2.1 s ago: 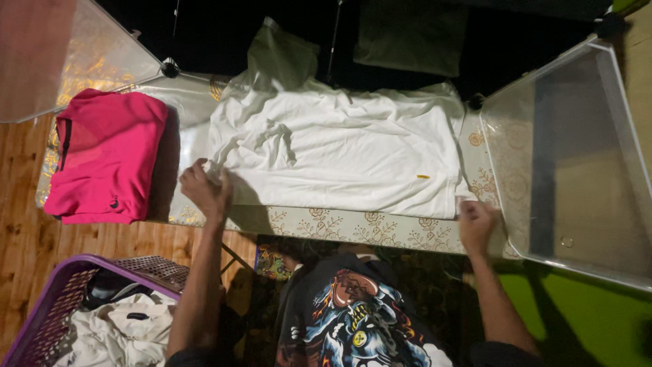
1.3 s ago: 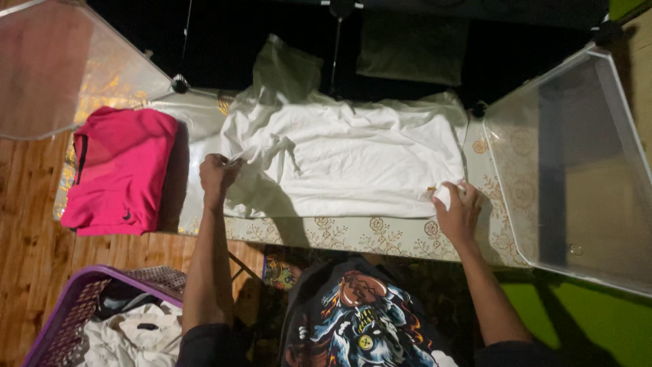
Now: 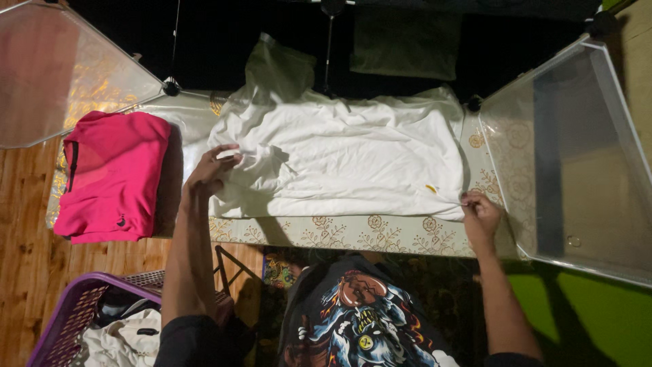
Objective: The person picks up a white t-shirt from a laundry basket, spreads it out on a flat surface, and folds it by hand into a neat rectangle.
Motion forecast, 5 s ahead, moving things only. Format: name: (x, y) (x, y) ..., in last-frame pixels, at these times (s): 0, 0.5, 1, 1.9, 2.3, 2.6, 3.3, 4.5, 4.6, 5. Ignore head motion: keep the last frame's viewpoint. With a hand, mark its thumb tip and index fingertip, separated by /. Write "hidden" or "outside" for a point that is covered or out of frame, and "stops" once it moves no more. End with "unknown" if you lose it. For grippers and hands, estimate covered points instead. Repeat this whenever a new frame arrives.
white t-shirt with yellow tag: (338, 158) (338, 158) (340, 157) (348, 163) (349, 158) (351, 160) (338, 170) (323, 172) (325, 174) (310, 174)
left hand: (237, 159)/(239, 147) (214, 141)/(215, 136) (265, 155)/(255, 135) (229, 190)/(221, 185) (247, 175)/(235, 160) (284, 184)/(276, 162) (276, 183)/(268, 164) (247, 182)/(243, 157) (253, 177)/(249, 156) (243, 173)/(245, 154)
right hand: (461, 200)/(463, 198) (463, 194)/(465, 185) (464, 191)/(475, 184) (461, 204)/(478, 199) (462, 199)/(481, 194) (417, 211)/(417, 191) (387, 221)/(385, 199) (266, 170)/(264, 153) (270, 169)/(266, 155) (264, 184)/(257, 165)

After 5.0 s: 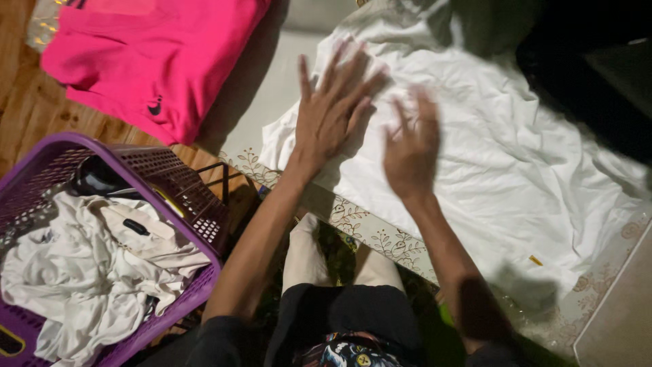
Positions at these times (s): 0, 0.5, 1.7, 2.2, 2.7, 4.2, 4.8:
white t-shirt with yellow tag: (464, 148) (451, 147) (434, 163) (441, 167) (447, 160) (454, 156) (458, 152)
left hand: (370, 101)/(382, 74) (331, 99)/(332, 62) (284, 157)/(279, 149) (287, 144)/(281, 143) (281, 138)/(276, 137) (317, 136)/(295, 104) (316, 141)/(299, 108)
right hand: (385, 125)/(394, 98) (371, 145)/(405, 102) (327, 144)/(319, 118) (319, 172)/(322, 135) (334, 201)/(318, 184) (426, 190)/(428, 169) (349, 117)/(361, 78)

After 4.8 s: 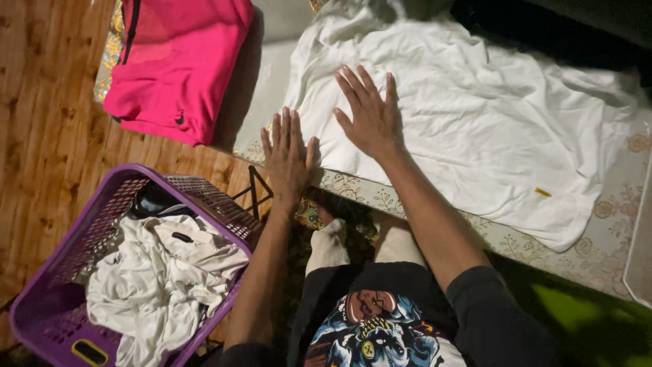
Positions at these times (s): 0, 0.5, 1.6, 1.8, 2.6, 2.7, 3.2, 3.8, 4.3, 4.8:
white t-shirt with yellow tag: (448, 117) (450, 120) (467, 105) (474, 103) (483, 104) (481, 105) (473, 105) (459, 93) (460, 78) (453, 79)
left hand: (313, 139)/(292, 113) (312, 143)/(297, 115) (413, 153)/(408, 118) (465, 170)/(464, 139) (550, 210)/(571, 175) (573, 218)/(600, 185) (509, 182)/(536, 159) (411, 98)/(413, 70) (405, 7)/outside outside
right hand: (336, 110)/(340, 73) (311, 108)/(303, 80) (485, 195)/(486, 170) (518, 198)/(521, 173) (578, 205)/(585, 179) (562, 199)/(583, 172) (587, 196)/(625, 175) (583, 124)/(608, 106) (611, 52)/(615, 34) (586, 71)/(608, 58)

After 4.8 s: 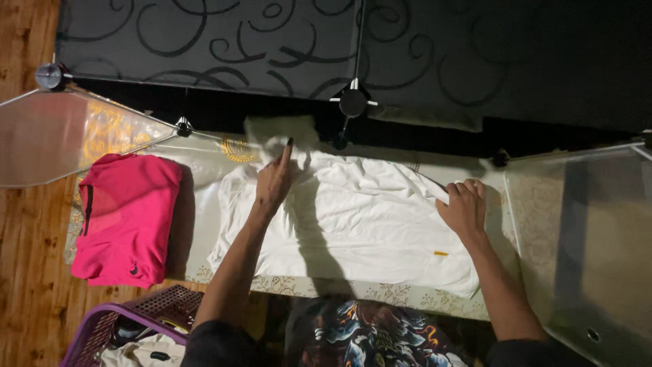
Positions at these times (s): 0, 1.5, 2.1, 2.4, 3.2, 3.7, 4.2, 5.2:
white t-shirt with yellow tag: (344, 219) (347, 238) (346, 241) (347, 239) (349, 248) (354, 241) (356, 235) (340, 222)
left hand: (288, 165)/(287, 141) (254, 236)/(264, 233) (262, 192)/(242, 196) (225, 195)/(228, 211) (257, 261)/(252, 234) (252, 255)/(246, 230) (251, 189)/(243, 203) (410, 209)/(414, 190)
right hand: (440, 199)/(450, 189) (468, 225)/(475, 215) (460, 236)/(473, 214) (479, 240)/(483, 225) (471, 242)/(474, 236) (470, 242)/(477, 235) (464, 228)/(484, 219) (483, 195)/(488, 200)

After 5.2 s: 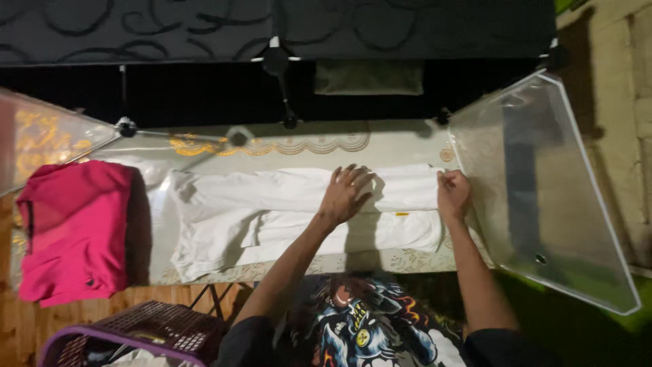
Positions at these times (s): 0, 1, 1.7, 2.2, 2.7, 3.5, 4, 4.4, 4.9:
left hand: (371, 195)/(373, 176) (380, 194)/(387, 167) (389, 195)/(389, 166) (403, 188)/(409, 168) (422, 181)/(420, 172) (418, 160)/(414, 156) (412, 187)/(418, 161) (341, 181)/(347, 158) (287, 187)/(285, 168)
right hand: (438, 175)/(443, 180) (440, 171)/(437, 148) (417, 190)/(424, 188) (424, 178)/(440, 185) (428, 192)/(446, 188) (432, 179)/(436, 181) (416, 188)/(425, 165) (410, 190)/(419, 165) (388, 184)/(395, 159)

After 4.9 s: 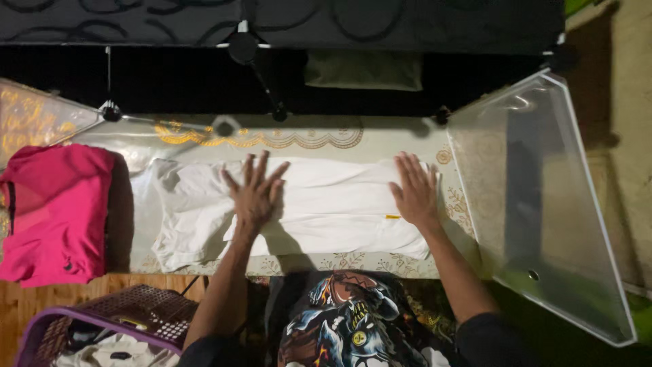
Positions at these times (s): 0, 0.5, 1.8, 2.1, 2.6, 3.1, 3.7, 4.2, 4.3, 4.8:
white t-shirt with yellow tag: (295, 209) (289, 207) (284, 238) (288, 242) (288, 246) (291, 242) (289, 233) (294, 216) (300, 213) (297, 204)
left hand: (285, 181)/(284, 162) (208, 189)/(203, 169) (182, 230)/(176, 204) (180, 215)/(178, 194) (179, 219)/(176, 194) (206, 236)/(200, 208) (214, 240)/(213, 217) (233, 232)/(226, 204) (232, 226)/(227, 199) (225, 200)/(220, 179)
right hand: (390, 182)/(399, 157) (352, 191)/(352, 167) (208, 232)/(205, 204) (194, 260)/(193, 228) (183, 293)/(180, 260) (208, 258)/(199, 232) (268, 244)/(268, 215) (316, 223)/(320, 196) (327, 224)/(332, 197) (382, 215)/(390, 191)

